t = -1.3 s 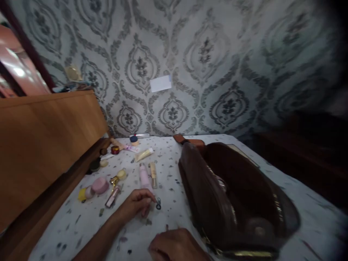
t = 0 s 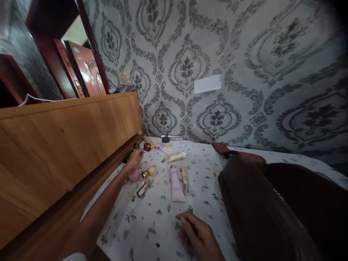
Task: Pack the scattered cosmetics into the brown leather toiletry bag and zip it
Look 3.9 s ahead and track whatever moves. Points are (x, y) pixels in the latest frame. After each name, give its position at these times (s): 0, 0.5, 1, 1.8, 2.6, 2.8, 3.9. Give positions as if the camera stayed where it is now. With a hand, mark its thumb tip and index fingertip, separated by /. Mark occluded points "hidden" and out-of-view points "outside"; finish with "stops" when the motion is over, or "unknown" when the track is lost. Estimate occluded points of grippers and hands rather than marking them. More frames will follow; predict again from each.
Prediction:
red jar with gold lid: (147, 146) (149, 146) (157, 158) stops
round pink jar: (134, 175) (134, 175) (134, 175) (135, 171) (187, 207) (190, 199) outside
left hand: (144, 154)/(145, 154) (153, 147)/(151, 143) (158, 161)/(161, 152) (138, 175)/(140, 164) (187, 208)/(187, 191) (194, 204)/(190, 183) outside

